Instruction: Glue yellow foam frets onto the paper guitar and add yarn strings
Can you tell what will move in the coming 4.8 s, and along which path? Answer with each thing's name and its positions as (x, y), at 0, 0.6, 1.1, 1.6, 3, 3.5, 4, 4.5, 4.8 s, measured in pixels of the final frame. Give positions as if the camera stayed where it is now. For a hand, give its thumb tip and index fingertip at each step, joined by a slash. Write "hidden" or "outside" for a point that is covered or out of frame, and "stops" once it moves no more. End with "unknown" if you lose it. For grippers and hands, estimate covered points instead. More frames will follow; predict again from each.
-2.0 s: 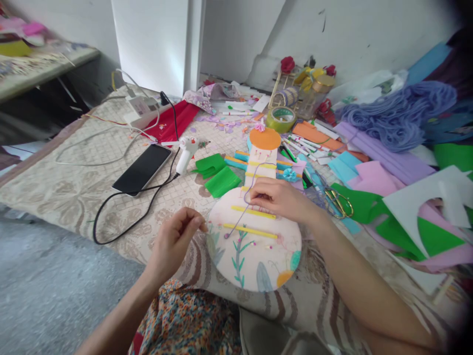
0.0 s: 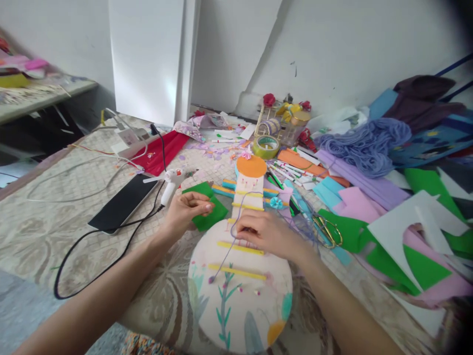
purple yarn strand: (234, 235) (234, 235) (234, 234) (235, 232) (244, 209) (238, 198) stops
left hand: (214, 205)/(207, 201) (202, 189)/(209, 198) (213, 205)/(208, 198) (223, 214)/(224, 210) (222, 220)/(227, 220) (222, 219)/(227, 221) (221, 219)/(227, 220) (223, 223)/(235, 219) (221, 218)/(233, 215)
right hand: (236, 234)/(239, 240) (236, 235)/(238, 239) (236, 235)/(238, 239) (238, 229)/(237, 233) (246, 202)/(252, 203) (243, 176)/(247, 177) (243, 176)/(247, 176) (247, 178)/(249, 180) (248, 178)/(250, 181)

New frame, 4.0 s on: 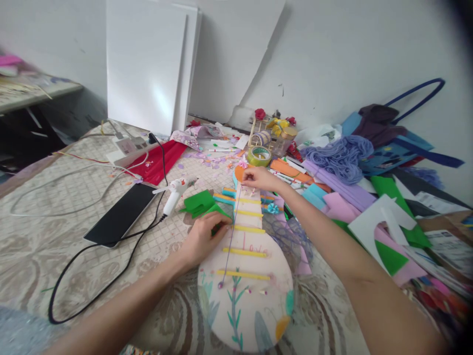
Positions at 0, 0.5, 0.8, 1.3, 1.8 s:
left hand: (226, 226)/(231, 226) (230, 230)/(241, 225) (227, 225)/(238, 222) (230, 229)/(241, 226) (231, 261)/(221, 259)

